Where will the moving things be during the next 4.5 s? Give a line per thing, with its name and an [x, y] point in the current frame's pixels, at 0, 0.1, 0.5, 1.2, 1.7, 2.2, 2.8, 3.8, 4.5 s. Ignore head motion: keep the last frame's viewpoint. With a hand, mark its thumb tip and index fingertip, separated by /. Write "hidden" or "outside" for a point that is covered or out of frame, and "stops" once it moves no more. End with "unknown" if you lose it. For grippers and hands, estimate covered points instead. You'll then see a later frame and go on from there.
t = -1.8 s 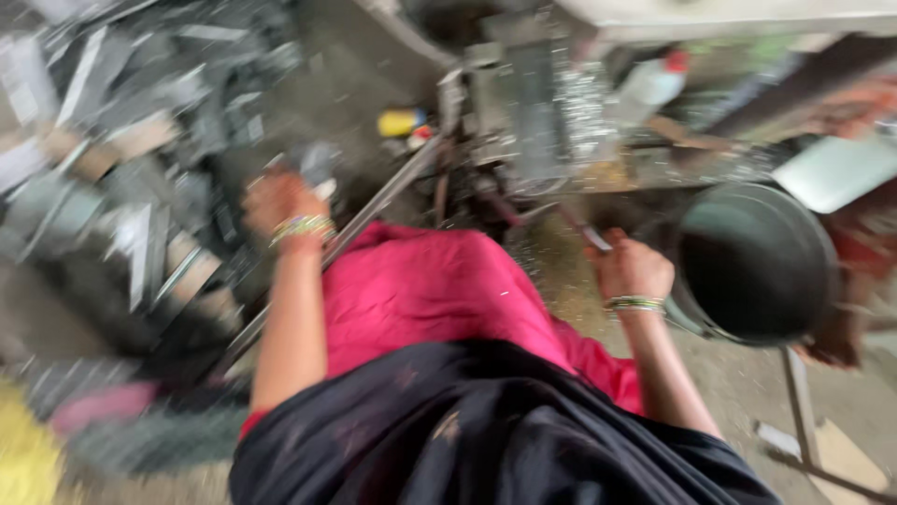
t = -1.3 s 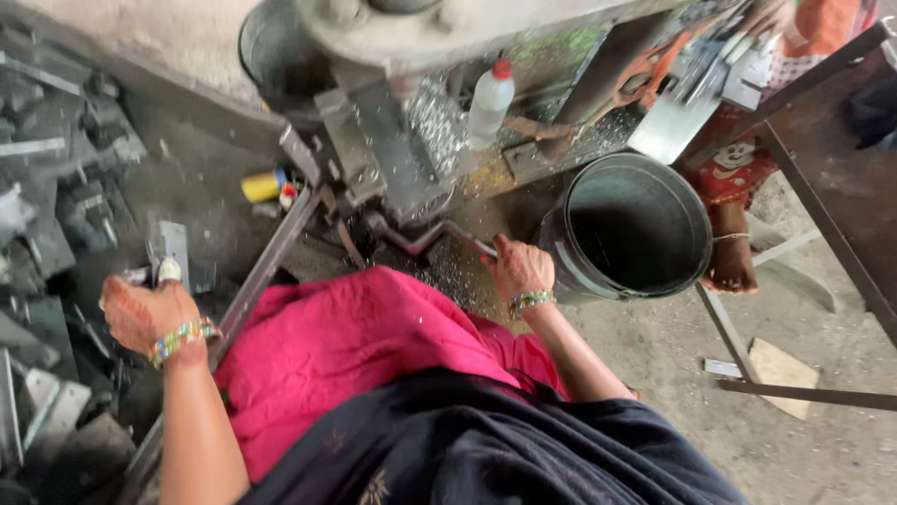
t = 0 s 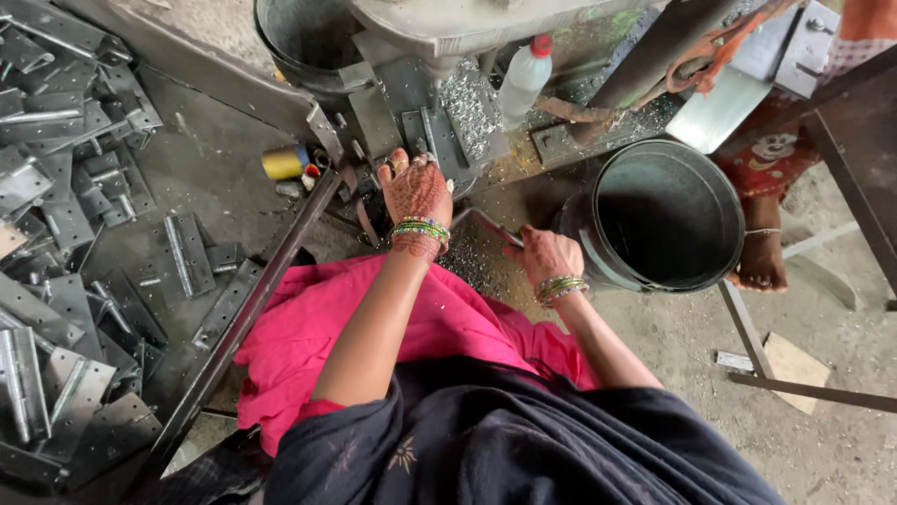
steel hinge: [428, 143] [425, 135] [420, 120] [414, 106] [412, 91] [444, 179] [424, 162] [435, 140] [414, 123]
left hand: [448, 183]/[431, 172] [441, 174]/[430, 166] [439, 165]/[436, 170] [429, 152]/[426, 152] [418, 125]/[412, 123] [442, 203]/[436, 185] [435, 189]/[416, 179] [444, 176]/[429, 155] [434, 162]/[426, 162]
right hand: [510, 254]/[529, 249] [502, 259]/[516, 247] [503, 255]/[525, 253] [506, 256]/[530, 259] [495, 264]/[512, 264] [500, 250]/[517, 238] [504, 258]/[517, 242] [505, 260]/[527, 259] [502, 265]/[522, 262]

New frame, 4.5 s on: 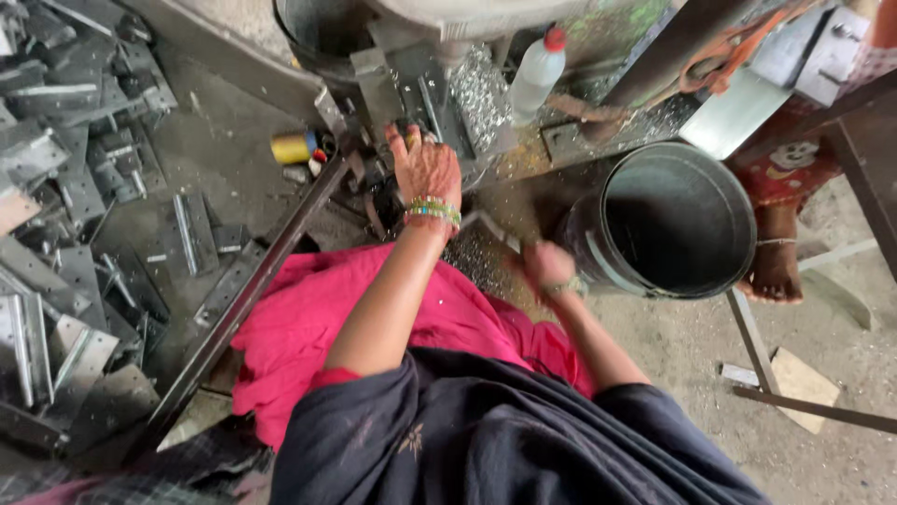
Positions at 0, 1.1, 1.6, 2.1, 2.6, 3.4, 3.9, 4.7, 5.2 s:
steel hinge: [428, 112] [423, 85] [401, 54] hidden hidden hidden hidden hidden hidden
steel hinge: [188, 234] [188, 234] [188, 234] [193, 210] [365, 189] [438, 141] [430, 122] [435, 121] [434, 107]
left hand: [445, 153]/[437, 153] [435, 138]/[422, 127] [408, 126]/[403, 125] [214, 218]/[162, 211] [354, 183]/[360, 162] [460, 180]/[436, 150] [447, 162]/[434, 154] [450, 165]/[442, 153] [444, 154]/[438, 142]
right hand: [507, 260]/[527, 258] [510, 255]/[528, 253] [518, 247]/[542, 244] [518, 242]/[541, 238] [507, 249]/[527, 246] [514, 264]/[533, 261] [511, 269]/[545, 262] [508, 265]/[530, 269] [505, 249]/[525, 252]

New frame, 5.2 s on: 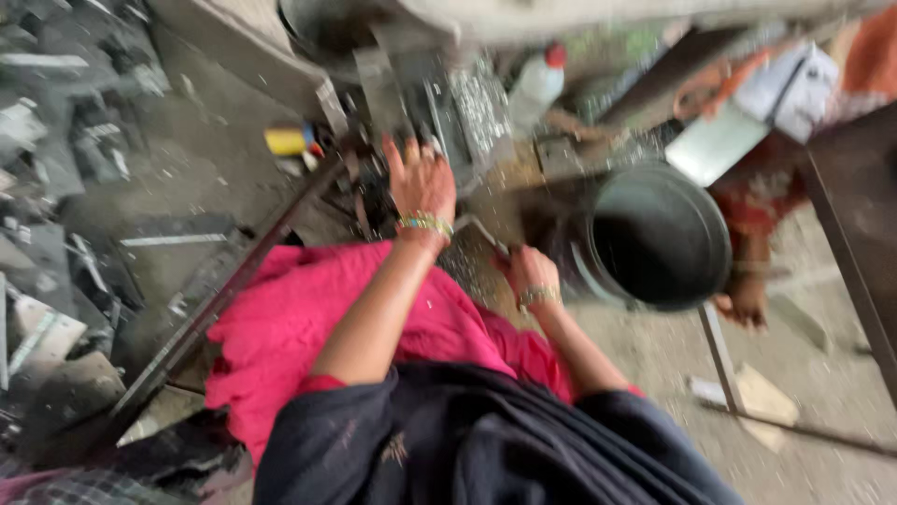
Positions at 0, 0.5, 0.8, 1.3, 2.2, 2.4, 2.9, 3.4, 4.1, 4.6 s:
bent metal crank handle: [469, 219] [471, 229] [472, 222] [473, 235] [469, 238] [465, 225] [472, 223] [468, 223] [464, 230] [484, 230]
steel hinge: [432, 118] [430, 123] [430, 98] [427, 88] [436, 159] [435, 165] [435, 138] [425, 123] [416, 101] [428, 94]
left hand: [438, 163]/[433, 151] [438, 169]/[431, 150] [437, 144]/[432, 139] [429, 136]/[421, 128] [458, 180]/[446, 183] [445, 206]/[436, 205] [443, 179]/[437, 177] [440, 169]/[431, 172] [421, 139]/[415, 153] [376, 151]/[374, 145]
right hand: [491, 259]/[510, 263] [491, 276]/[515, 273] [486, 264]/[506, 267] [484, 273]/[510, 278] [494, 280]/[514, 263] [493, 269]/[519, 258] [494, 269]/[521, 272] [499, 267]/[527, 270] [493, 279]/[520, 275] [508, 277]/[534, 279]

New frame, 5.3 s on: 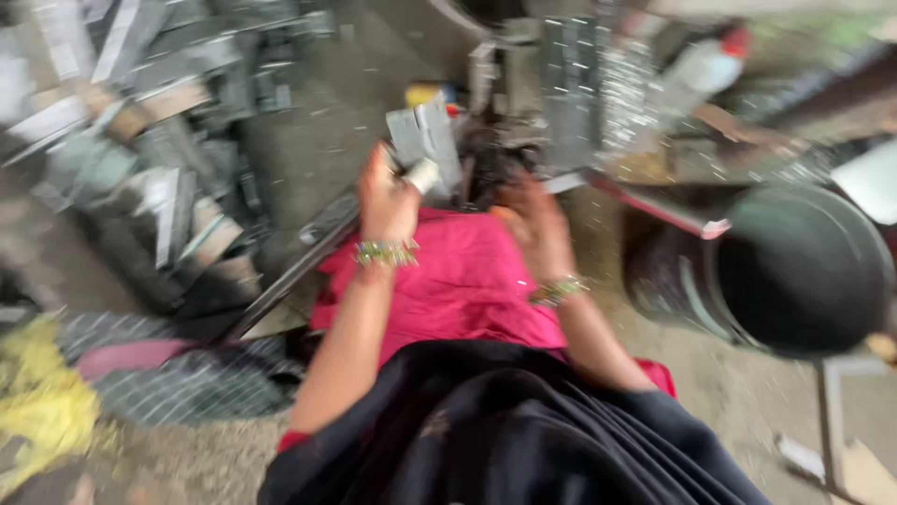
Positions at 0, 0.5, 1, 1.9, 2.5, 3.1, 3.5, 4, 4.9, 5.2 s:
bent metal crank handle: [591, 178] [601, 192] [573, 213] [575, 211] [569, 196] [584, 220] [581, 203] [577, 211] [578, 195] [577, 203]
steel hinge: [423, 146] [573, 136] [560, 122] [574, 62] [557, 71] [553, 104] [556, 112] [560, 89] [555, 40] [554, 58]
left hand: [429, 168]/[412, 156] [590, 148]/[581, 127] [572, 165]/[555, 132] [567, 115]/[562, 91] [543, 133]/[544, 98] [586, 136]/[578, 139] [564, 154]/[552, 152] [558, 139]/[549, 134] [556, 104]/[546, 96] [555, 104]/[545, 97]
right hand: [504, 212]/[518, 175] [619, 212]/[640, 207] [589, 270]/[610, 271] [578, 258]/[596, 267] [593, 253]/[617, 253] [589, 257]/[609, 253] [591, 247]/[624, 249] [579, 254]/[598, 258] [588, 253]/[609, 259] [582, 243]/[600, 251]

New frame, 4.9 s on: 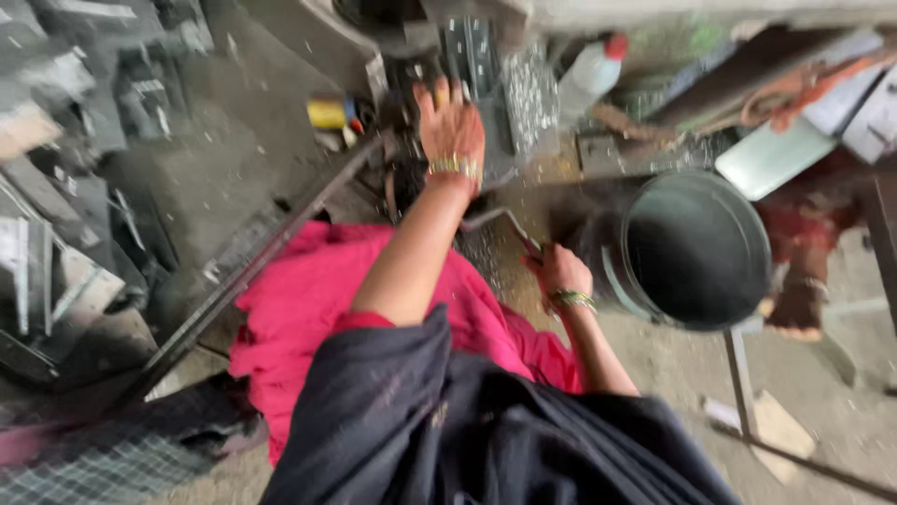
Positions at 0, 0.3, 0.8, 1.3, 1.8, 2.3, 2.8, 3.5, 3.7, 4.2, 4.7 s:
bent metal crank handle: [505, 212] [502, 221] [499, 221] [474, 228] [632, 273] [632, 273] [632, 273] [533, 201] [527, 207] [527, 205] [519, 204]
steel hinge: [241, 245] [241, 245] [241, 245] [240, 249] [430, 201] [511, 179] [503, 174] [494, 131] [491, 110] [493, 92] [492, 70]
left hand: [479, 120]/[469, 112] [478, 120]/[468, 114] [474, 125]/[459, 107] [244, 256]/[234, 224] [437, 222]/[433, 198] [506, 167]/[499, 162] [508, 184]/[480, 154] [497, 169]/[488, 165] [497, 157]/[489, 146] [494, 145]/[485, 139] [488, 113]/[479, 119]
right hand: [527, 262]/[548, 265] [520, 253]/[537, 258] [516, 263]/[539, 272] [521, 245]/[550, 222] [465, 250]/[453, 210] [532, 186]/[527, 166] [518, 205]/[509, 189] [547, 254]/[569, 251] [537, 263]/[553, 255] [536, 261]/[554, 264] [547, 258]/[566, 258]

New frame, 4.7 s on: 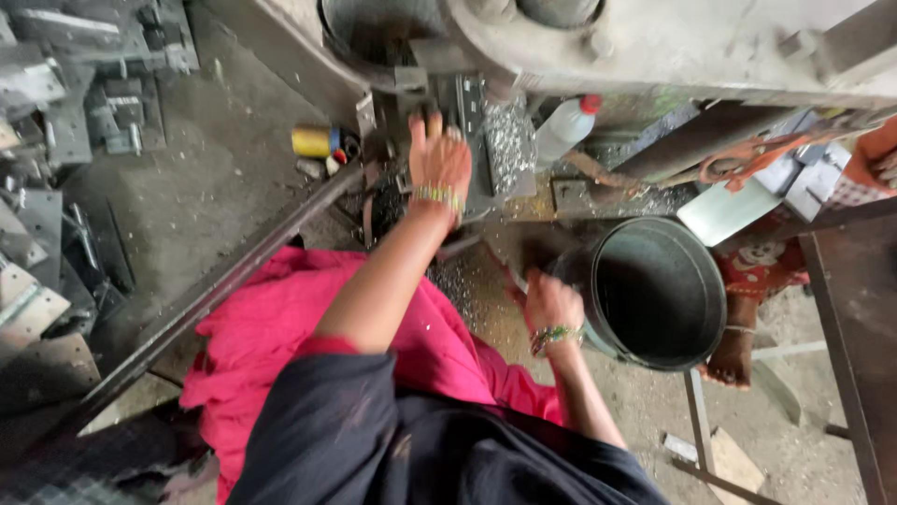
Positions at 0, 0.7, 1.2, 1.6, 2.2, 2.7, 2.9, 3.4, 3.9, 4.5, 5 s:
bent metal crank handle: [484, 241] [496, 252] [492, 265] [494, 257] [489, 245] [485, 246] [486, 241] [466, 232] stops
steel hinge: [460, 108] [467, 183] [463, 159] [465, 161] [466, 132] [458, 115] [454, 100] [434, 75] hidden hidden hidden
left hand: [456, 147]/[448, 151] [462, 220]/[457, 202] [477, 192]/[472, 182] [478, 201]/[466, 193] [475, 178]/[459, 156] [464, 166]/[456, 165] [459, 147]/[448, 152] [439, 135]/[431, 124] [175, 140]/[155, 116] [167, 160]/[150, 151] [176, 115]/[159, 85]
right hand: [512, 288]/[530, 288] [512, 273]/[536, 270] [520, 301]/[539, 290] [513, 295]/[538, 295] [504, 292]/[525, 294] [510, 299]/[533, 300] [511, 301]/[532, 302] [487, 313]/[497, 294] [420, 389]/[421, 367] [276, 424]/[257, 398] [467, 298]/[471, 259]

